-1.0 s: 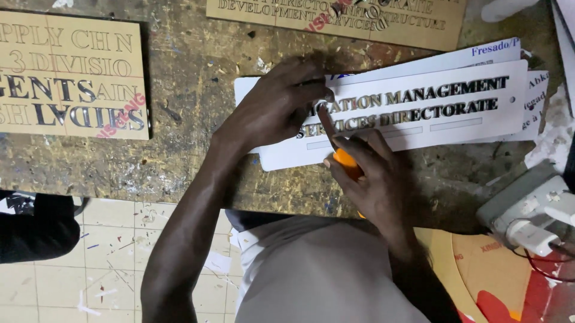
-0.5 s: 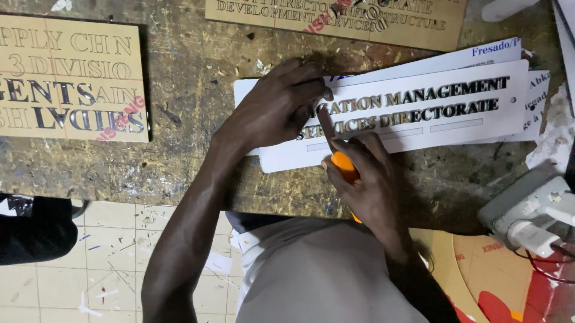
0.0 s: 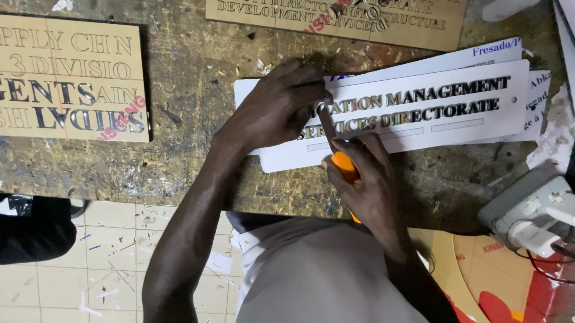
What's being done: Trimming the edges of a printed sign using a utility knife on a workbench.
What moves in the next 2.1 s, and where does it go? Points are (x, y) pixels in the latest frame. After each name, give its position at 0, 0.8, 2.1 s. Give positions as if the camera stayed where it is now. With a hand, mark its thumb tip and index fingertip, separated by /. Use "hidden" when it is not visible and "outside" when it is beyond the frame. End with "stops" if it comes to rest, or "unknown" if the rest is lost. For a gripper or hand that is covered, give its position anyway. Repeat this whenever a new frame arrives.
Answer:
orange utility knife: (341, 161) (360, 155) (340, 161)
left hand: (303, 109)/(326, 100) (302, 113)/(337, 98) (319, 121)/(323, 104)
right hand: (326, 165)/(333, 143) (348, 157)/(353, 133) (323, 163)/(330, 141)

